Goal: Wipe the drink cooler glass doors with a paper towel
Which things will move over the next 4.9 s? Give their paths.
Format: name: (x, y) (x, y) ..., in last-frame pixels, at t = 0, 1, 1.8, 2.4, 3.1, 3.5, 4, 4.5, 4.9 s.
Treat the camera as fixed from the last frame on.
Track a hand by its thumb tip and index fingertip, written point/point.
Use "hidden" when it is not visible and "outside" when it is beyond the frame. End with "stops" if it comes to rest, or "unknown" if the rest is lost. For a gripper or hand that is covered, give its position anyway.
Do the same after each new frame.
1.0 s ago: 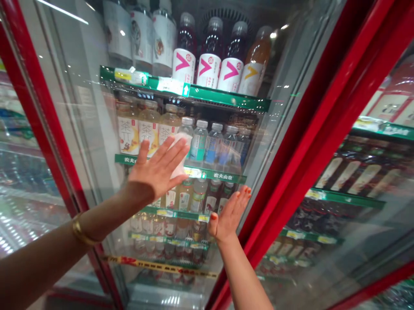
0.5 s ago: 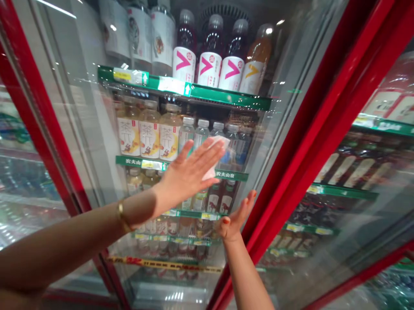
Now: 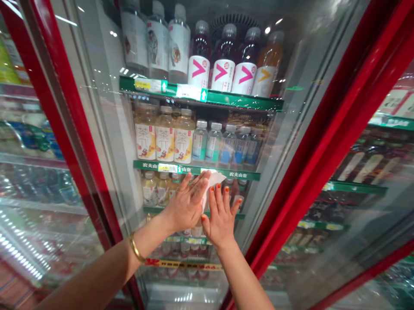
white paper towel: (210, 184) (243, 196) (236, 171) (187, 168) (191, 132) (181, 139) (209, 135) (235, 165) (257, 188)
left hand: (198, 199)/(205, 181) (178, 182)/(178, 166) (178, 185)/(178, 167) (157, 182)/(146, 164) (143, 197)/(122, 175) (135, 202)/(109, 180) (155, 185)/(139, 168) (172, 176)/(166, 156) (179, 177)/(174, 158)
right hand: (202, 211)/(211, 190) (221, 196)/(243, 188) (215, 175)/(238, 160) (168, 196)/(179, 170) (169, 168)/(170, 143) (166, 173)/(162, 149) (190, 165)/(195, 141) (214, 184)/(226, 167) (227, 189)/(259, 182)

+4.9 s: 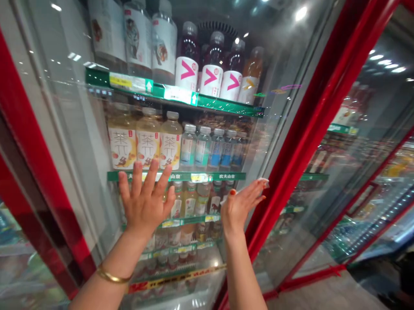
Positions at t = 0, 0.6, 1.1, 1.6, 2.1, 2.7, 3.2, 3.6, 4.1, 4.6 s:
white paper towel: (249, 189) (207, 193) (204, 205) (202, 208) (202, 214) (197, 221) (178, 217) (197, 192) (215, 197) (186, 204)
left hand: (171, 187)/(169, 168) (169, 189)/(169, 170) (142, 207)/(142, 189) (140, 207)/(129, 193) (141, 208)/(129, 193) (140, 210)/(129, 194) (141, 208)/(129, 193) (141, 208)/(130, 194) (139, 209)/(129, 195) (150, 213)/(135, 198)
right hand: (221, 193)/(250, 184) (180, 219)/(199, 196) (177, 226)/(195, 206) (172, 224)/(190, 207) (175, 228)/(191, 214) (174, 237)/(188, 222) (173, 231)/(165, 216) (186, 212)/(190, 193) (197, 217)/(207, 199) (183, 227)/(177, 211)

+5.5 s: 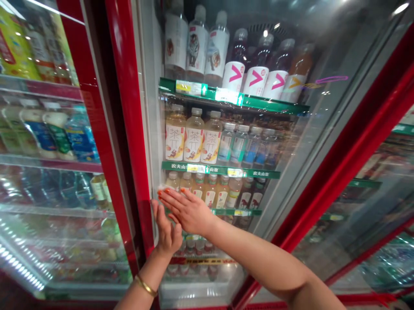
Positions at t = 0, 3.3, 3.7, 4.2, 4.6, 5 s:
white paper towel: (166, 194) (270, 207) (261, 195) (264, 196) (251, 194) (231, 194)
right hand: (172, 211)/(160, 196) (247, 213)/(262, 201) (243, 208)/(260, 195) (248, 206)/(260, 192) (239, 207)/(251, 193) (226, 210)/(235, 193)

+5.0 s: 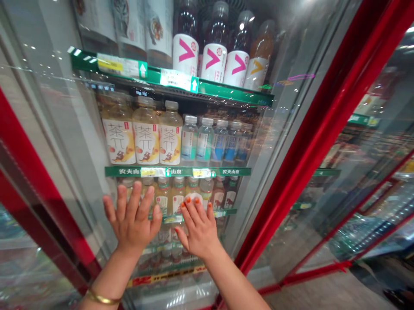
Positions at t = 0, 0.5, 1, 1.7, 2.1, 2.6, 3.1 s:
white paper towel: (193, 200) (177, 207) (128, 217) (151, 165) (143, 192) (193, 202) (186, 246)
left hand: (158, 205)/(152, 190) (147, 215)/(130, 203) (130, 238)/(97, 222) (115, 261)/(92, 239) (129, 237)/(117, 203) (164, 204)/(148, 188) (146, 242)/(132, 235)
right hand: (188, 219)/(194, 200) (171, 225)/(169, 207) (133, 237)/(120, 217) (139, 204)/(124, 181) (141, 232)/(126, 208) (184, 233)/(172, 225) (191, 264)/(180, 262)

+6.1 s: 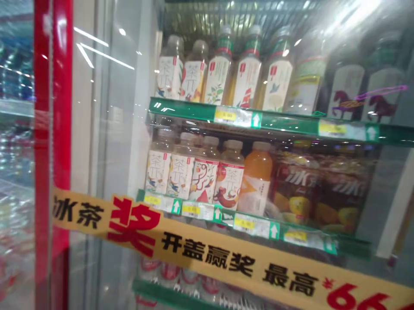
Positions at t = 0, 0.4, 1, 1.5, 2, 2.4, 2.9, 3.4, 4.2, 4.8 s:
white paper towel: hidden hidden hidden outside outside outside outside (353, 180) (197, 139) (162, 198)

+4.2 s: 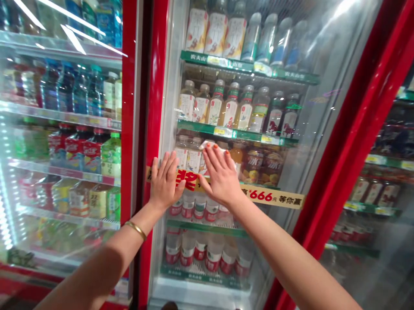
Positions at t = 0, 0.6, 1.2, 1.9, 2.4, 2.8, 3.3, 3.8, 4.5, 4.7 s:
white paper towel: (211, 148) (198, 171) (246, 172) (220, 218) (236, 217) (236, 212) (258, 210) (285, 205) (266, 199) (284, 188)
left hand: (184, 180)/(177, 158) (191, 190)/(177, 165) (186, 180)/(185, 160) (183, 179)/(185, 161) (183, 179)/(185, 160) (208, 194)/(213, 177) (207, 194)/(213, 178) (207, 194)/(212, 178) (242, 202)/(250, 185) (243, 202)/(251, 185)
right hand: (198, 184)/(198, 160) (187, 187)/(176, 170) (223, 193)/(233, 174) (214, 233)/(221, 214) (226, 233)/(234, 215) (226, 227)/(231, 209) (244, 223)/(253, 207) (260, 218)/(276, 205) (255, 212)/(263, 197) (264, 206)/(281, 191)

